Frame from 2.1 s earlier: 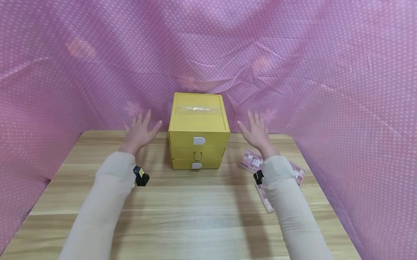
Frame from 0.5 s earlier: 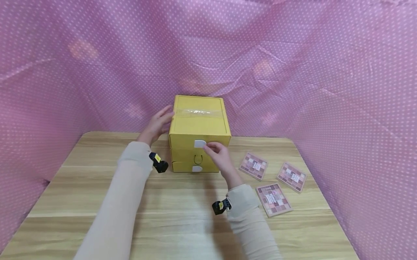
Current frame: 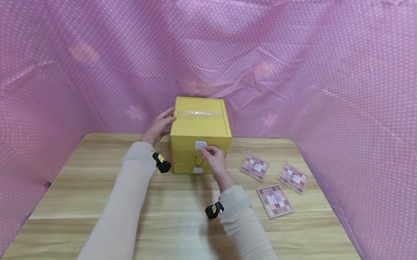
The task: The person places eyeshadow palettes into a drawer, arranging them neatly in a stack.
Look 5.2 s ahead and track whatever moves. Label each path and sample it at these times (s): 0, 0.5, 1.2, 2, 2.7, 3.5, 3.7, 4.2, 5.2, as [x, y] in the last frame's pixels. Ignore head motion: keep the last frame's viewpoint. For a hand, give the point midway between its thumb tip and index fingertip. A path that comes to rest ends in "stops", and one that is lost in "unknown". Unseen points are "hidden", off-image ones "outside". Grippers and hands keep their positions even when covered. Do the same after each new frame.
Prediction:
yellow plastic drawer with white handle: [201, 144] [200, 146] [200, 156] [199, 170] [198, 180] [200, 184] stops
right hand: [198, 148] [198, 151] [198, 164] [198, 183] [199, 192] [228, 195] [245, 194] [272, 206] [275, 207]

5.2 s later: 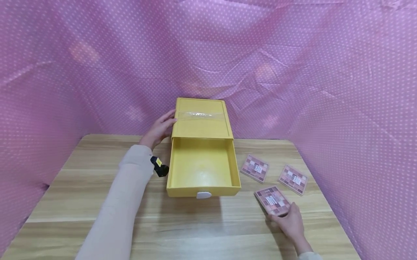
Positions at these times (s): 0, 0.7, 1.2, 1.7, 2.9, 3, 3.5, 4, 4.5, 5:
pink eyeshadow palette: [273, 201] [269, 178] [267, 161] [253, 150] [195, 163] [194, 164] [191, 171] stops
right hand: [277, 208] [277, 184] [274, 168] [264, 156] [207, 161] [205, 162] [202, 167] [203, 173] [202, 169] [209, 156]

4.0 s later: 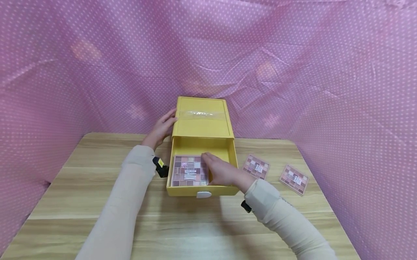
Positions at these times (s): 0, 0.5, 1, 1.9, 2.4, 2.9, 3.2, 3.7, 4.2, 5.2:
pink eyeshadow palette: [256, 168] [256, 168] [256, 168] [256, 168] [256, 168] [256, 168] [249, 164] [249, 163] [247, 163] [245, 163]
right hand: [201, 170] [200, 166] [207, 153] [255, 128] [258, 149] [257, 162] [255, 165] [253, 165] [252, 167] [255, 173]

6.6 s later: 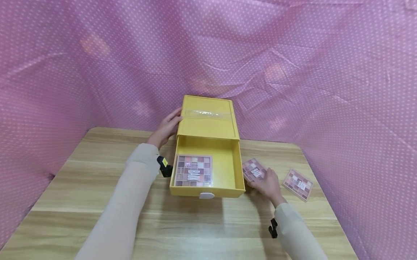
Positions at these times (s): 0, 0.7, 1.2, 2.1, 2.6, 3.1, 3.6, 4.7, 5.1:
pink eyeshadow palette: [255, 172] [262, 158] [267, 142] [237, 136] [212, 149] [200, 163] [196, 168] stops
right hand: [255, 176] [263, 167] [268, 151] [243, 141] [221, 151] [209, 163] [205, 167] [202, 165] [207, 155]

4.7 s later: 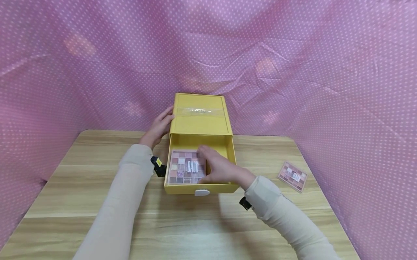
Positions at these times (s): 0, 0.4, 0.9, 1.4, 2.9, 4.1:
right hand: [195, 164] [200, 154] [246, 118] [278, 131] [290, 179] [289, 182]

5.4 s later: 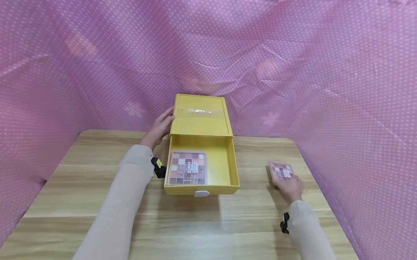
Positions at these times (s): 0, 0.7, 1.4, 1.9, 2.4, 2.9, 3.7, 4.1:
pink eyeshadow palette: [282, 173] [275, 164] [269, 147] [265, 138] [250, 133] [226, 139] [202, 153] [196, 159]
right hand: [278, 180] [275, 169] [271, 154] [267, 148] [255, 143] [234, 146] [212, 155] [208, 159]

